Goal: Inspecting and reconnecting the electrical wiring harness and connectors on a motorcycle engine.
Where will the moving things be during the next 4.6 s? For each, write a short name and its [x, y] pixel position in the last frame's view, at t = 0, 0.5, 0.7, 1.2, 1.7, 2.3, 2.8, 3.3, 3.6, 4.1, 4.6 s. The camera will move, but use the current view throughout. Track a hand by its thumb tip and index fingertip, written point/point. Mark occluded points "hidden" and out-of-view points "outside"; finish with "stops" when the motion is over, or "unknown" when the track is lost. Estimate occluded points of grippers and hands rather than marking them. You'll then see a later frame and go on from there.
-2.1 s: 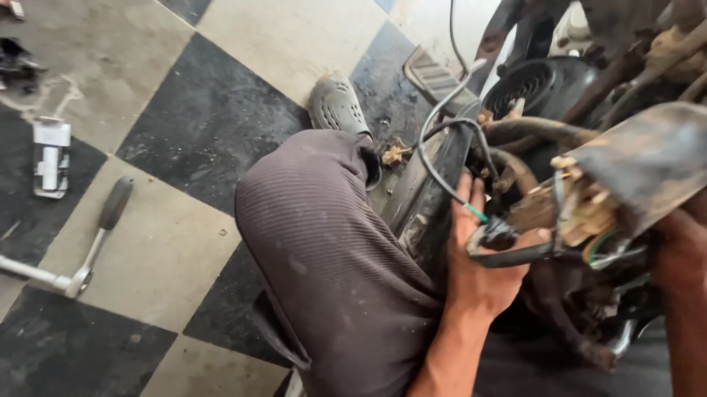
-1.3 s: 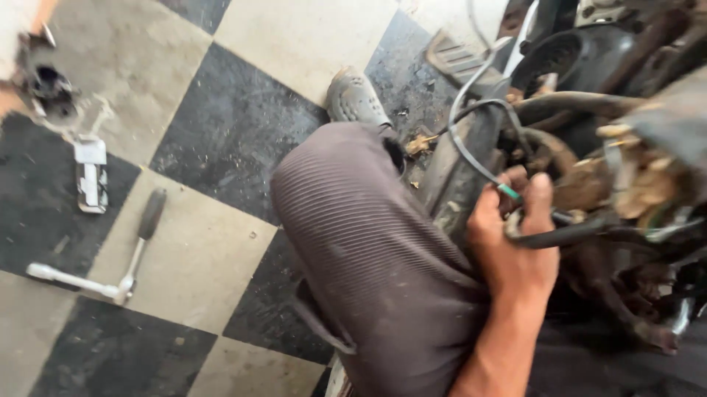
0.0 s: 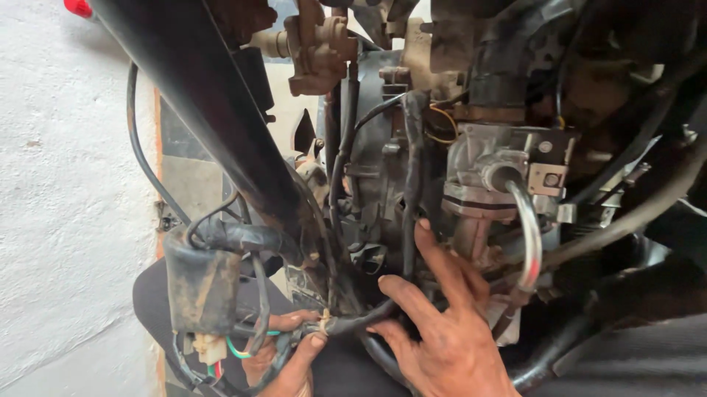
black wiring harness with white connectors: [328, 324] [288, 301] [278, 304] [307, 363] [287, 378] [233, 395] outside outside outside outside outside
dusty black rubber connector boot: [202, 287] [202, 287] [202, 287] [202, 287] [202, 287] [202, 287] [216, 316] [208, 310] [226, 286] [202, 287] [202, 287]
left hand: [319, 336]/[293, 320] [277, 303]/[270, 286] [270, 308]/[265, 295] [305, 359]/[298, 350] [289, 366]/[285, 363] outside [214, 386]/outside [211, 381]/outside outside outside outside
right hand: [377, 341]/[386, 289] [428, 306]/[436, 248] [430, 308]/[443, 247] [413, 354]/[448, 258] [398, 368]/[406, 284] outside/[357, 373] outside/[193, 361] [162, 362]/[186, 351] [186, 327]/[199, 316] outside/[219, 359] outside

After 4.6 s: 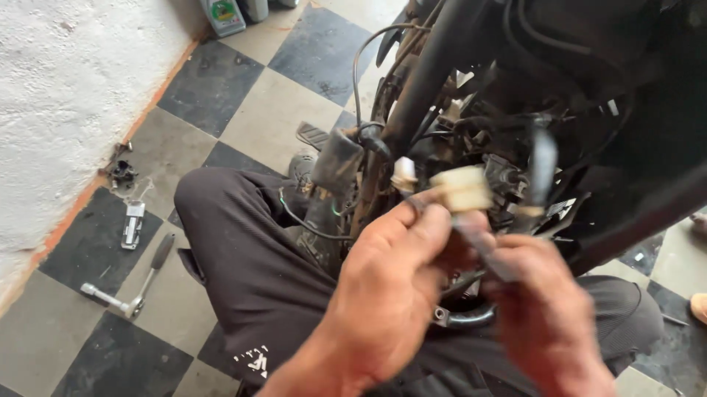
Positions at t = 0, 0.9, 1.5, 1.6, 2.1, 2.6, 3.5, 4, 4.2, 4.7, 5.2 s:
black wiring harness with white connectors: [492, 248] [592, 263] [525, 246] [518, 241] [452, 250] [455, 244] [462, 242] [460, 257] [490, 264] [461, 272] [476, 271]
left hand: [427, 216]/[454, 198] [439, 319]/[430, 299] [395, 329]/[401, 316] [371, 310]/[371, 297] [368, 282]/[356, 272] [367, 271]/[326, 239] [379, 277]/[336, 249] [395, 284]/[397, 270] [381, 269]/[395, 264] [386, 275]/[403, 268] [351, 266]/[400, 261]

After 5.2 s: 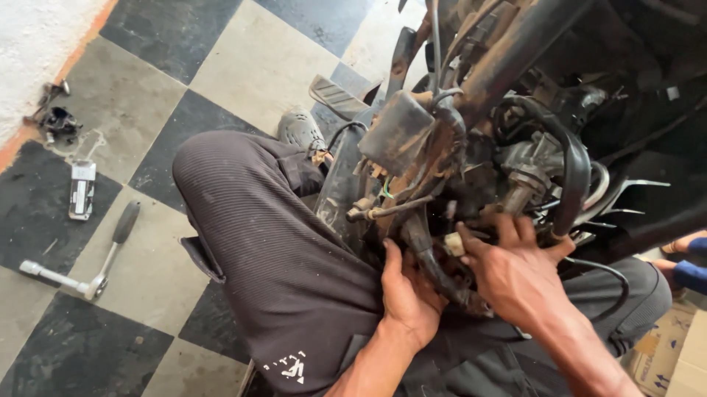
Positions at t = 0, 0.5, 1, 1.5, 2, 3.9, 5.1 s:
black wiring harness with white connectors: [530, 248] [520, 237] [483, 243] [449, 208] [455, 225] [432, 226] [441, 251]
left hand: [386, 240]/[437, 235] [424, 253]/[435, 242] [413, 258]/[417, 251] [401, 232]/[389, 237] [397, 256]/[383, 239] [142, 220]/[44, 196] [400, 282]/[413, 270]
right hand: [466, 259]/[461, 233] [475, 276]/[462, 270] [596, 283]/[608, 256] [554, 194]/[556, 188] [559, 245]/[523, 221] [450, 203]/[474, 207] [464, 209]/[474, 196]

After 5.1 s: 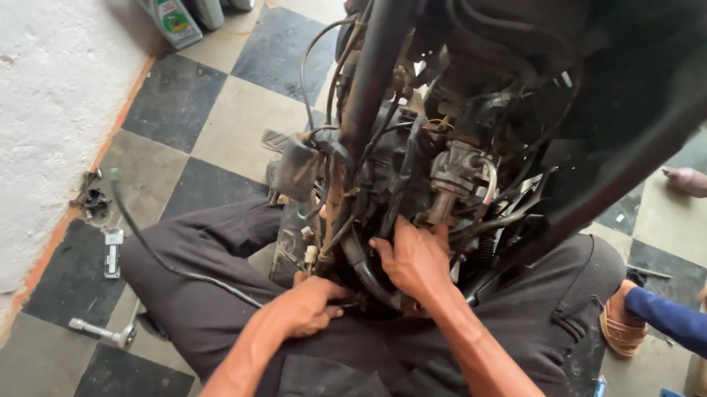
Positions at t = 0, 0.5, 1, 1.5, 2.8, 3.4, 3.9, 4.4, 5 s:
black wiring harness with white connectors: [370, 281] [372, 274] [376, 263] [385, 261] [367, 232] [367, 220] [381, 228] [359, 263] [354, 259]
left hand: [339, 314]/[355, 301] [381, 316]/[361, 305] [371, 297]/[371, 287] [369, 289]/[374, 282] [383, 287]/[375, 278] [353, 284]/[348, 280] [367, 281]/[361, 266] [360, 273]/[360, 264] [358, 260]/[357, 254]
right hand: [376, 240]/[391, 226] [382, 242]/[385, 241] [384, 191]/[388, 191] [412, 174]/[405, 205] [377, 218]/[391, 216] [408, 206]/[400, 205] [393, 212]/[419, 216] [398, 230]/[416, 224] [413, 235]/[406, 222]

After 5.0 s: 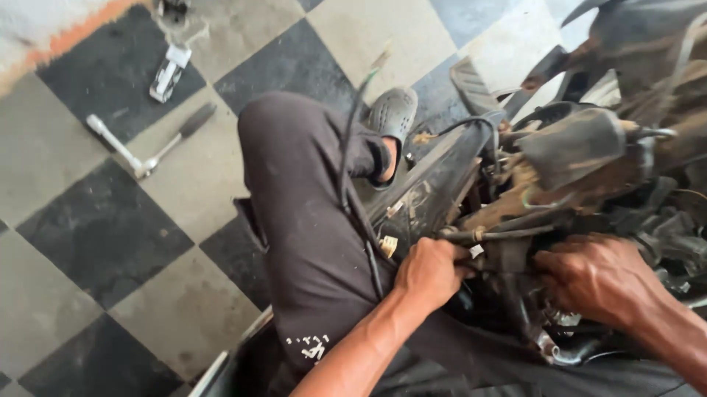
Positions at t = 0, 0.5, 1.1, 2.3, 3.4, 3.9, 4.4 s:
black wiring harness with white connectors: [458, 259] [450, 257] [453, 236] [445, 241] [439, 239] [445, 231] [452, 223]
left hand: [476, 269]/[469, 259] [473, 254]/[469, 262] [470, 238]/[470, 244] [462, 241]/[464, 242] [459, 238]/[454, 242] [465, 236]/[465, 235] [467, 235]/[469, 243]
right hand: [547, 280]/[538, 259] [538, 267]/[538, 256] [541, 247]/[545, 234] [542, 251]/[549, 242] [531, 246]/[530, 228] [533, 245]/[532, 223] [540, 247]/[539, 230]

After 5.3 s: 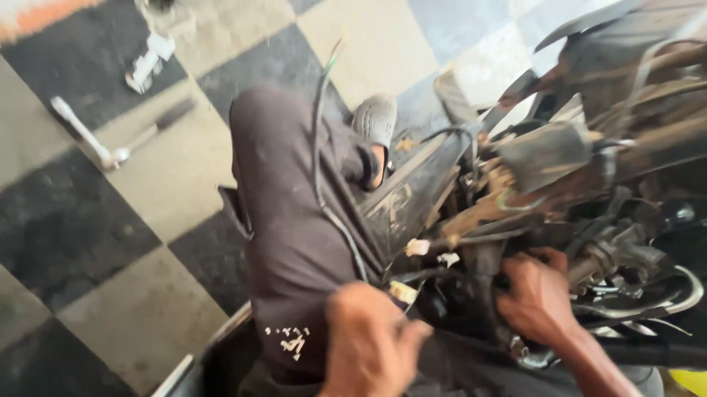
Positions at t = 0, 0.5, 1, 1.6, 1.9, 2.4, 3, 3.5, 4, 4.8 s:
black wiring harness with white connectors: [425, 276] [470, 241] [450, 256] [431, 259] [439, 247] [429, 289] [447, 269] [457, 252] [459, 261] [451, 259]
dusty black rubber connector boot: [544, 157] [544, 157] [544, 157] [544, 157] [544, 157] [544, 157] hidden hidden [504, 193] [462, 201]
left hand: [437, 340]/[419, 327] [488, 222]/[475, 208] [476, 237]/[463, 229] [428, 247]/[425, 228] [472, 252]/[445, 224] [467, 82]/[457, 96] outside outside [583, 162]/[543, 169] [522, 185]/[523, 183]
right hand: [497, 289]/[501, 273] [505, 308]/[504, 293] [507, 309]/[504, 295] [505, 293]/[514, 284] [504, 300]/[511, 286] [408, 325]/[410, 294] [388, 303]/[396, 290] [406, 253]/[428, 240] [432, 248]/[456, 237] [437, 258]/[459, 246]

